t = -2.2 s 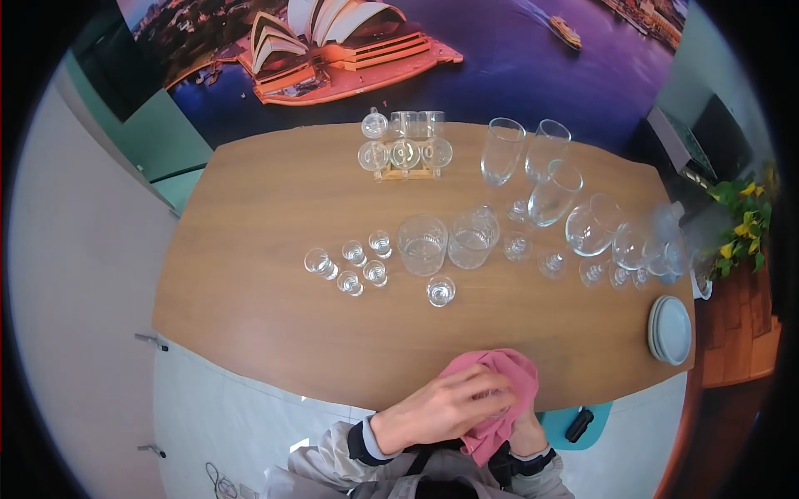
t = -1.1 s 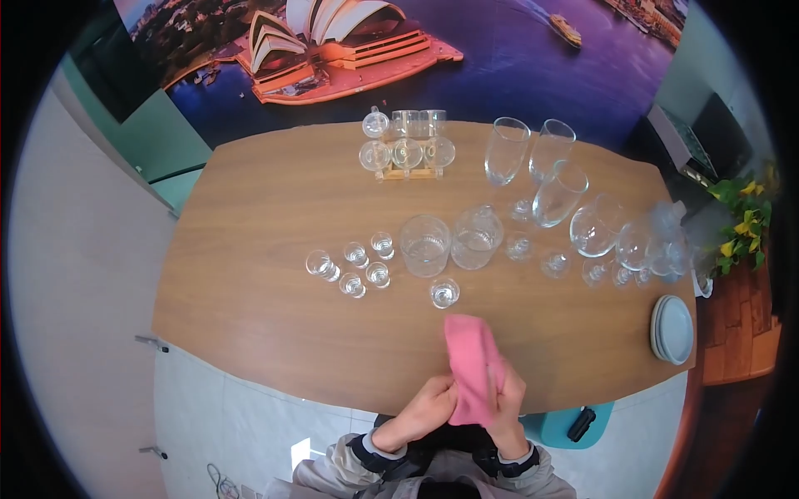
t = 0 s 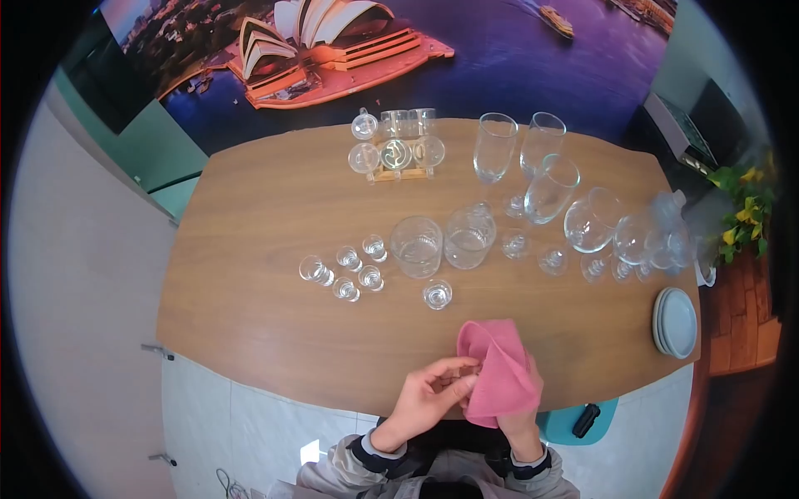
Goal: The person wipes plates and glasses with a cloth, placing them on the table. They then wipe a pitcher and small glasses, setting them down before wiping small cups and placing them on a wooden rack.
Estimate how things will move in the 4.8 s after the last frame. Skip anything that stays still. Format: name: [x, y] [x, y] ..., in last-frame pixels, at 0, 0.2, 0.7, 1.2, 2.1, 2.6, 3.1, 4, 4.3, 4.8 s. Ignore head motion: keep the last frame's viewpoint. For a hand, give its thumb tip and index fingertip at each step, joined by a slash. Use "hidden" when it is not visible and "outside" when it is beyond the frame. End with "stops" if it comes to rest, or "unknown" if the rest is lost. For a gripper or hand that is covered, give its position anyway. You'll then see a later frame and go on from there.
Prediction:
pink cloth: [499, 371] [495, 363] [486, 358] [487, 378] [489, 367] [488, 378] [526, 370] [518, 372] [517, 356] [521, 332]
clear shot glass: [473, 373] [469, 367] [458, 354] [462, 369] [462, 360] [466, 361] [401, 343] [388, 316] stops
left hand: [470, 384]/[476, 366] [460, 368]/[471, 356] [451, 359]/[457, 343] [465, 377]/[469, 353] [472, 364]/[474, 345] [465, 369]/[467, 352] [405, 358]/[396, 332] [304, 272]/[303, 256] [320, 169]/[323, 165] [364, 144]/[372, 154]
right hand: [486, 376]/[503, 345] [491, 369]/[506, 341] [489, 366]/[491, 351] [498, 364]/[493, 360] [488, 357]/[492, 348] [489, 359]/[488, 362] [524, 367]/[515, 374] [553, 353]/[527, 334] [557, 356]/[528, 336] [563, 314]/[527, 311]

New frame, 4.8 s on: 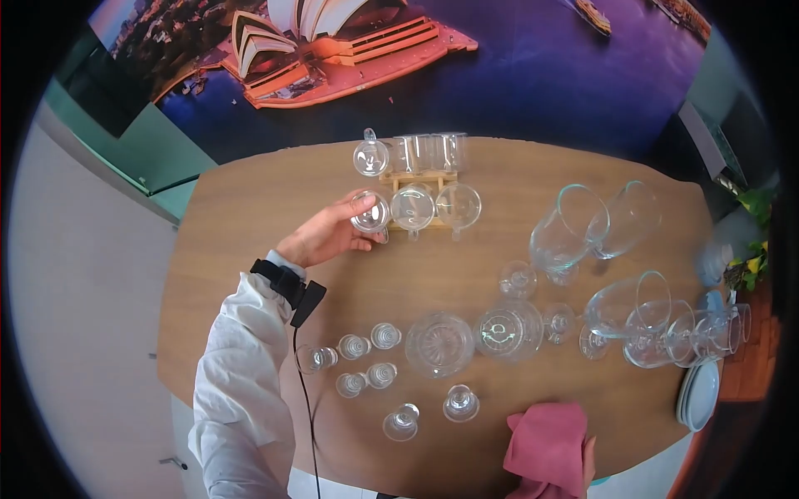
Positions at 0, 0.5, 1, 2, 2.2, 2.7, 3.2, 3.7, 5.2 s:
pink cloth: [548, 448] [540, 460] [512, 498] [513, 487] [516, 483] [519, 484] [525, 494] outside [512, 488]
wooden cup rack: [417, 200] [382, 223] [306, 271] [250, 400] [258, 398] [265, 404] stops
small glass cup with handle: [371, 156] [324, 194] [250, 249] [236, 445] [260, 449] [264, 446] [265, 448] outside outside
small glass cup with handle: [368, 212] [331, 254] [257, 306] [282, 417] [294, 407] stops
left hand: [369, 195]/[382, 198] [330, 244]/[345, 235] [251, 297]/[273, 288] [289, 449]/[281, 400] [314, 442]/[293, 400] [337, 469]/[301, 443] [285, 446]/[242, 437] outside [487, 498]/[489, 483]
right hand: [596, 436]/[559, 420] [571, 467]/[553, 439] [570, 498]/[534, 467] [561, 468]/[535, 450] [568, 472]/[545, 455] [571, 472]/[550, 458] [553, 498]/[547, 475] outside/[508, 489] [521, 498]/[501, 498]

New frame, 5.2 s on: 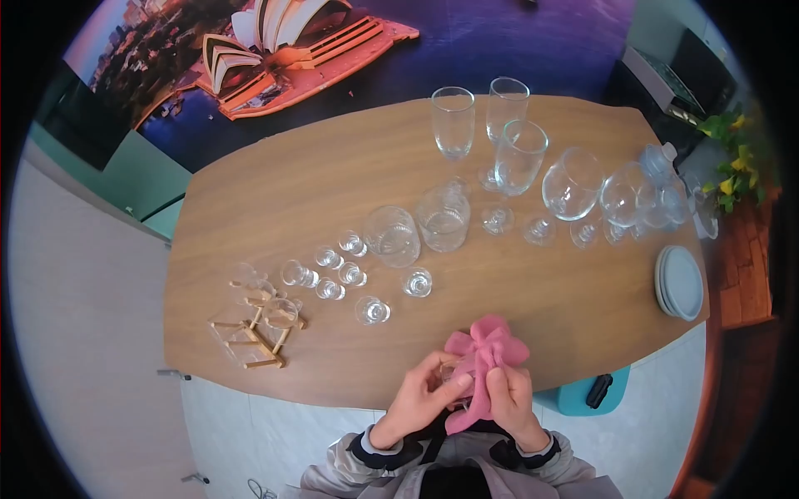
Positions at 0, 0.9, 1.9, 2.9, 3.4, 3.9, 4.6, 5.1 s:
pink cloth: [483, 358] [493, 340] [504, 381] [502, 391] [500, 396] [499, 391] [487, 387] [488, 390]
small glass cup with handle: [457, 380] [505, 386] [477, 318] [481, 283] stops
small glass cup with handle: [282, 313] [282, 313] [282, 313] [282, 313] [282, 313] [282, 313] [281, 316] [265, 327]
left hand: [462, 374]/[463, 363] [503, 414]/[498, 362] [494, 337]/[472, 295] [492, 300]/[461, 265] [481, 324]/[452, 286] [481, 322]/[454, 289] [293, 328]/[253, 305] [279, 332]/[236, 313]
right hand: [493, 365]/[478, 377] [536, 353]/[502, 348] [523, 352]/[507, 339] [522, 371]/[504, 361] [520, 376]/[500, 365] [523, 376]/[503, 366] [479, 381]/[483, 351] [484, 383]/[484, 354]

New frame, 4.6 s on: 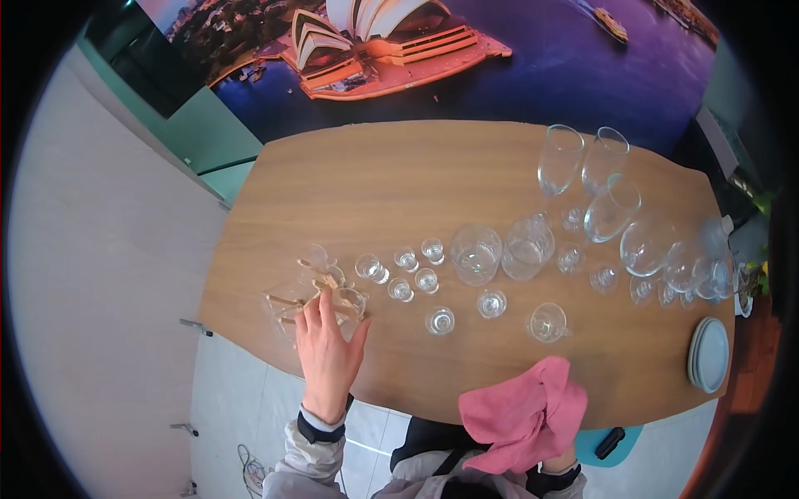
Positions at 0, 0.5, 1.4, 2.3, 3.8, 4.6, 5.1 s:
pink cloth: [528, 415] [528, 419] [550, 411] [549, 410] [530, 402] stops
small glass cup with handle: [347, 306] [329, 314] [517, 416] [522, 411] [493, 404] stops
left hand: [360, 322]/[327, 290] [347, 323]/[309, 296] [513, 446]/[521, 396] [524, 438]/[538, 392] [515, 423]/[517, 376] [514, 414]/[513, 373] [514, 414]/[514, 375]
right hand: [522, 409]/[533, 381] [527, 411]/[533, 384] [540, 422]/[542, 384] [547, 408]/[534, 402] [538, 402]/[530, 400] [536, 396]/[526, 392] [535, 398]/[525, 394]

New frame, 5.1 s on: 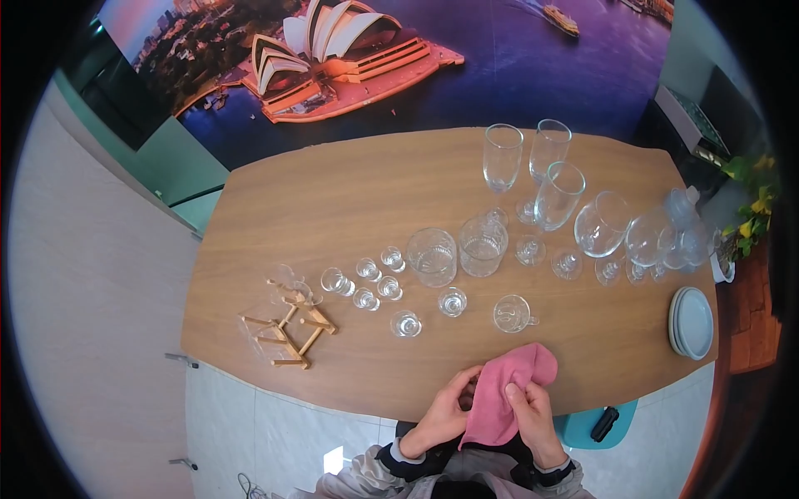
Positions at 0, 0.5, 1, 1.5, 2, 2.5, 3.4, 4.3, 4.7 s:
pink cloth: [504, 389] [504, 389] [504, 390] [505, 393] [504, 398] [497, 393] [491, 411] [484, 396] [485, 397]
small glass cup with handle: [469, 395] [469, 396] [469, 396] [470, 401] hidden hidden [420, 406] [269, 367] [272, 366]
left hand: [491, 406]/[485, 368] [491, 407]/[486, 368] [491, 409]/[484, 370] [492, 413]/[487, 373] [490, 413]/[492, 377] [478, 408]/[476, 365] [421, 425]/[424, 381] [279, 369]/[262, 352] [280, 364]/[259, 351]
right hand: [509, 388]/[499, 385] [509, 388]/[499, 384] [509, 388]/[500, 384] [510, 395]/[500, 388] [506, 404]/[503, 402] [506, 393]/[494, 395] [503, 395]/[488, 384] [491, 412]/[495, 394] [500, 406]/[499, 383]

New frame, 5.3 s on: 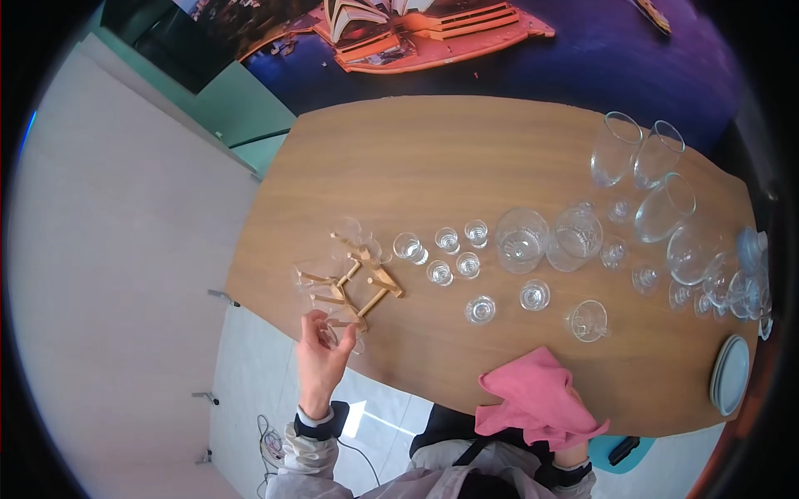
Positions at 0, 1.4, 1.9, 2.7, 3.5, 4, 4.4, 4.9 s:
pink cloth: [536, 399] [554, 374] [549, 388] [515, 401] [539, 406] [538, 401] [545, 406] [535, 407]
small glass cup with handle: [338, 334] [346, 321] [353, 320] stops
left hand: [351, 330]/[327, 318] [370, 333]/[320, 318] [388, 352]/[360, 335] [414, 360]/[408, 358] [478, 363]/[468, 343] [474, 351]/[457, 326] [302, 308]/[278, 310] [322, 292]/[300, 293]
right hand: [533, 422]/[548, 391] [551, 403]/[559, 383] [560, 401]/[560, 380] [479, 379]/[480, 393] [510, 416]/[514, 373] [541, 400]/[529, 380] [540, 416]/[529, 398] [535, 417]/[528, 388]

